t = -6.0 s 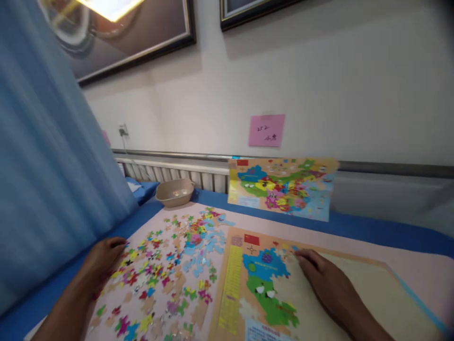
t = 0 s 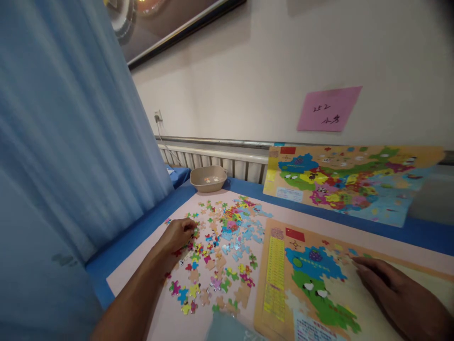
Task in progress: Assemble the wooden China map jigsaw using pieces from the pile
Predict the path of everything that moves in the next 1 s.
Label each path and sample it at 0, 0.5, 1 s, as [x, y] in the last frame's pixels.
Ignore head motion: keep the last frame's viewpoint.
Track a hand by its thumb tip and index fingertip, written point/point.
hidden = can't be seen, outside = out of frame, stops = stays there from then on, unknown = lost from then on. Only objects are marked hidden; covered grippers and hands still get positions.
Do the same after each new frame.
left hand: [190, 232]/[195, 230] [195, 233]/[197, 231] [199, 233]/[199, 234]
right hand: [354, 262]/[348, 260] [366, 265]/[354, 265] [361, 265]/[352, 262]

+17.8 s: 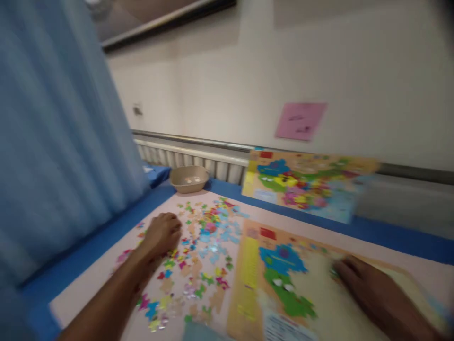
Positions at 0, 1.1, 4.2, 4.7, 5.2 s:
right hand: [336, 261]/[341, 277] [346, 264]/[347, 277] [326, 277]/[322, 285] [324, 277]/[320, 284] [324, 278]/[318, 281]

